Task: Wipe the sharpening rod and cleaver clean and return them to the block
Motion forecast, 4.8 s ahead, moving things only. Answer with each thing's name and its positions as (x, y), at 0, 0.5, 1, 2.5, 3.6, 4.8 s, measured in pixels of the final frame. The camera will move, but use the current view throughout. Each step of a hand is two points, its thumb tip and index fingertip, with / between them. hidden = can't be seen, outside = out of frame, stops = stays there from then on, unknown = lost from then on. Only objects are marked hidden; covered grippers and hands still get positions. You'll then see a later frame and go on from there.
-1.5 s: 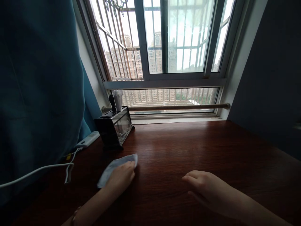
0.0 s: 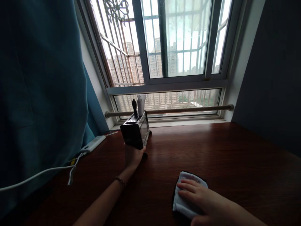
grey and black cleaning cloth: (189, 195) (189, 194) (191, 175) hidden (181, 143) (190, 132)
black knife block: hidden (161, 132) (163, 133) (167, 134) stops
black-handled sharpening rod: (135, 107) (135, 107) (135, 107) (135, 107) (163, 91) (185, 128)
right hand: outside/(179, 194) outside/(178, 197) (196, 169)/(192, 167) unknown

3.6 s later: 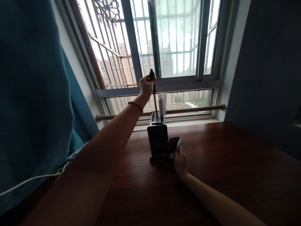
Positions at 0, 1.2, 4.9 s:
grey and black cleaning cloth: (173, 147) (178, 136) (204, 127)
black-handled sharpening rod: (154, 93) (175, 133) (166, 137)
left hand: (157, 77)/(155, 76) (152, 124)/(151, 124) (150, 148)/(144, 152)
right hand: (176, 150)/(175, 149) (179, 133)/(181, 132) (205, 119)/(204, 122)

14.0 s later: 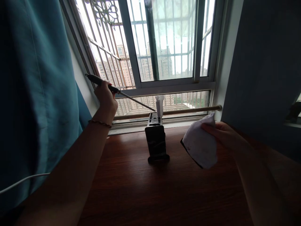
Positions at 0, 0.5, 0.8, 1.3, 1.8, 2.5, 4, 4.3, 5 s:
grey and black cleaning cloth: (200, 143) (216, 185) (222, 197) (210, 209) (211, 211) (211, 207) (208, 203) (205, 199) (205, 205)
black-handled sharpening rod: (122, 94) (128, 97) (132, 96) (146, 91) (151, 92) (156, 102) (153, 108) stops
cleaver with white-wrapped handle: (159, 105) (159, 105) (159, 105) (159, 105) (159, 105) (159, 105) (159, 105) (160, 102) (153, 79)
left hand: (109, 83)/(109, 84) (118, 85)/(118, 87) (125, 85)/(125, 87) (146, 77)/(145, 82) (153, 80)/(151, 84) (158, 96)/(156, 99) unknown
right hand: (201, 125)/(203, 135) (214, 178)/(212, 184) (216, 197)/(231, 200) (210, 218)/(220, 209) (210, 221)/(222, 210) (211, 218)/(223, 206) (212, 215)/(223, 207) (211, 211)/(220, 203) (207, 213)/(223, 209)

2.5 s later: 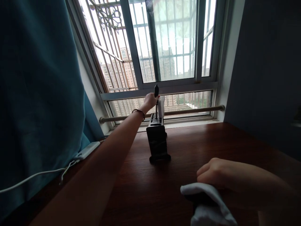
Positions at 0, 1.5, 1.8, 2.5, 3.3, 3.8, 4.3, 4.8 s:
grey and black cleaning cloth: (207, 204) (204, 201) (202, 197) (201, 202) (189, 125) (197, 129) (192, 133) (207, 141)
black-handled sharpening rod: (157, 102) (155, 109) stops
cleaver with white-wrapped handle: (161, 107) (161, 107) (161, 102) (154, 80) (177, 113) (185, 125) (180, 130) (183, 149)
right hand: (207, 214)/(219, 204) (208, 211)/(219, 204) (207, 208)/(217, 200) (203, 210)/(219, 206) (196, 123)/(191, 122) (193, 127)/(195, 126) (186, 130)/(189, 129) (204, 139)/(205, 139)

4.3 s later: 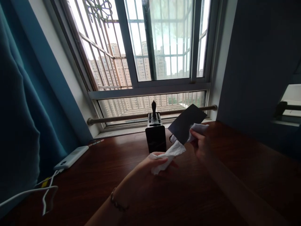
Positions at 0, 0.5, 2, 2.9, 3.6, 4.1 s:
grey and black cleaning cloth: (195, 132) (209, 140) (187, 153) (185, 156) stops
cleaver with white-wrapped handle: (182, 130) (185, 149) (186, 152) (186, 153) (192, 153) (195, 153)
left hand: (168, 158)/(175, 158) (184, 173)/(179, 181) (186, 176)/(181, 182) (184, 176)/(181, 182) (187, 182)/(183, 185) (188, 184)/(184, 187)
right hand: (190, 130)/(192, 128) (206, 138)/(206, 138) (190, 164)/(182, 153) (190, 169)/(180, 159) stops

